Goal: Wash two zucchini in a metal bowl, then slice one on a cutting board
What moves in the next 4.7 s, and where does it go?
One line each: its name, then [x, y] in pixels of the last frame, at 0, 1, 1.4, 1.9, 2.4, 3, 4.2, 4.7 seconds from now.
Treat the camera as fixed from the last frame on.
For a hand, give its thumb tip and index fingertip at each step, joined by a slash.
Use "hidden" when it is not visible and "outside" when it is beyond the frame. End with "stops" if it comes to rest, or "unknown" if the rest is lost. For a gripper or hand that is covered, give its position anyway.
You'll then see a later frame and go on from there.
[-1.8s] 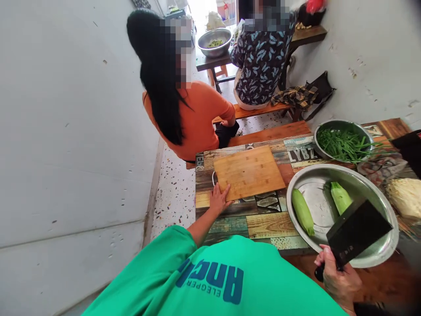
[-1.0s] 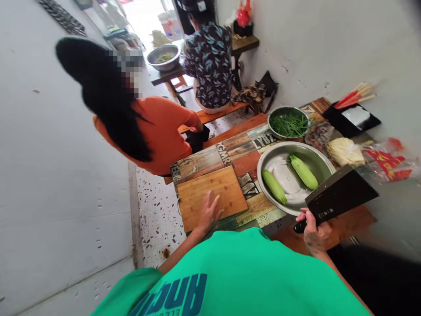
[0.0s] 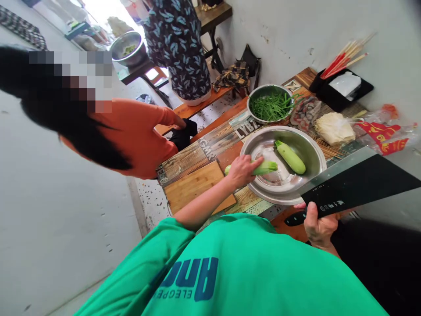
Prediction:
black cleaver: [355, 185] [206, 197] [208, 198] [206, 193] [207, 188] [201, 201] [202, 196] [217, 202]
pale green zucchini: [252, 169] [197, 207] [198, 207] [197, 206] [193, 206] [187, 210] [194, 202] [189, 182]
left hand: [254, 175]/[261, 159] [206, 202]/[201, 193] [205, 202]/[200, 193] [206, 203]/[202, 194] [183, 201]/[184, 204] [186, 220]/[184, 224] [198, 207]/[192, 198] [193, 186]/[188, 176]
right hand: [309, 204]/[298, 208] [217, 211]/[221, 210] [219, 211]/[221, 210] [216, 203]/[220, 203] [217, 200]/[220, 200] [214, 209]/[218, 210] [212, 207]/[217, 207] [233, 211]/[232, 202]

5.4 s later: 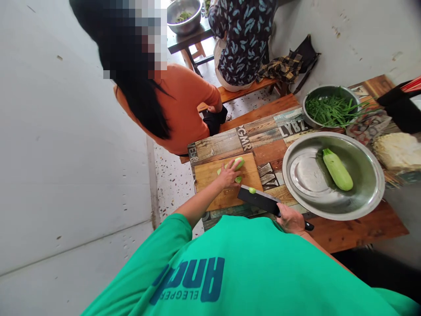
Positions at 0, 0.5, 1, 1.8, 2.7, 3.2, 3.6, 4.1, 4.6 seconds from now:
black cleaver: [261, 201] [266, 203] [267, 205] [247, 198] [228, 210] [263, 188] [263, 177] [243, 176] [242, 177]
pale green zucchini: [231, 168] [232, 166] [238, 165] [237, 172] [237, 172] [237, 172] [238, 172] [236, 177] [236, 177]
zucchini stem end: [252, 190] [256, 193] [257, 195] [233, 191] hidden hidden hidden hidden hidden
left hand: [238, 185]/[241, 175] [239, 181]/[238, 176] [250, 175]/[245, 170] [234, 199]/[234, 191] unknown
right hand: [277, 215]/[277, 206] [282, 216]/[281, 207] [284, 217]/[282, 208] [268, 199]/[261, 192] [242, 209]/[239, 203] [270, 208]/[271, 208] [270, 195]/[271, 200] [252, 191]/[253, 193] [251, 191]/[252, 193]

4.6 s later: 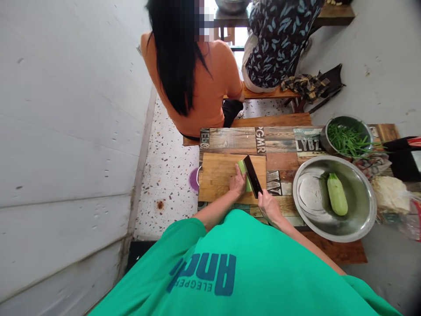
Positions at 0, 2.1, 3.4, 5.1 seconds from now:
black cleaver: [253, 177] [245, 175] [275, 190] [279, 195]
pale green zucchini: [244, 176] [239, 175] [219, 177] [228, 181]
zucchini half with pale cut face: hidden [246, 174] [246, 174] [234, 161]
left hand: [245, 173]/[235, 166] [242, 174]/[233, 166] [219, 178]/[212, 166] [235, 167]/[241, 157]
right hand: [259, 193]/[259, 195] [248, 188]/[251, 189] [279, 206]/[276, 211] [282, 211]/[280, 215]

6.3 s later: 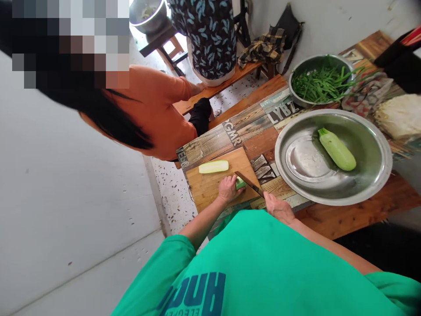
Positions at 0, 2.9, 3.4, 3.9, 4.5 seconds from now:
pale green zucchini: [236, 184] [231, 191] stops
left hand: [242, 187]/[236, 178] [236, 189]/[238, 188] stops

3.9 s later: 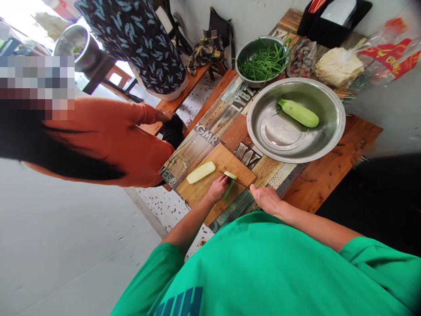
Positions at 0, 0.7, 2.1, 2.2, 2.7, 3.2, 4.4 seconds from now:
black cleaver: [238, 182] [238, 182] [234, 166] [234, 167] [251, 177] [242, 186] [239, 184]
left hand: [228, 185]/[233, 181] [229, 184]/[232, 183] [225, 164]/[228, 165] [226, 163]/[228, 162] [223, 169]/[224, 167] [228, 183]/[230, 183] [227, 185]/[229, 185]
right hand: [257, 193]/[253, 190] [256, 192]/[252, 188] [250, 171]/[245, 171] [253, 171]/[248, 172] [266, 191]/[268, 193] [261, 199]/[258, 198] [254, 196]/[251, 193]

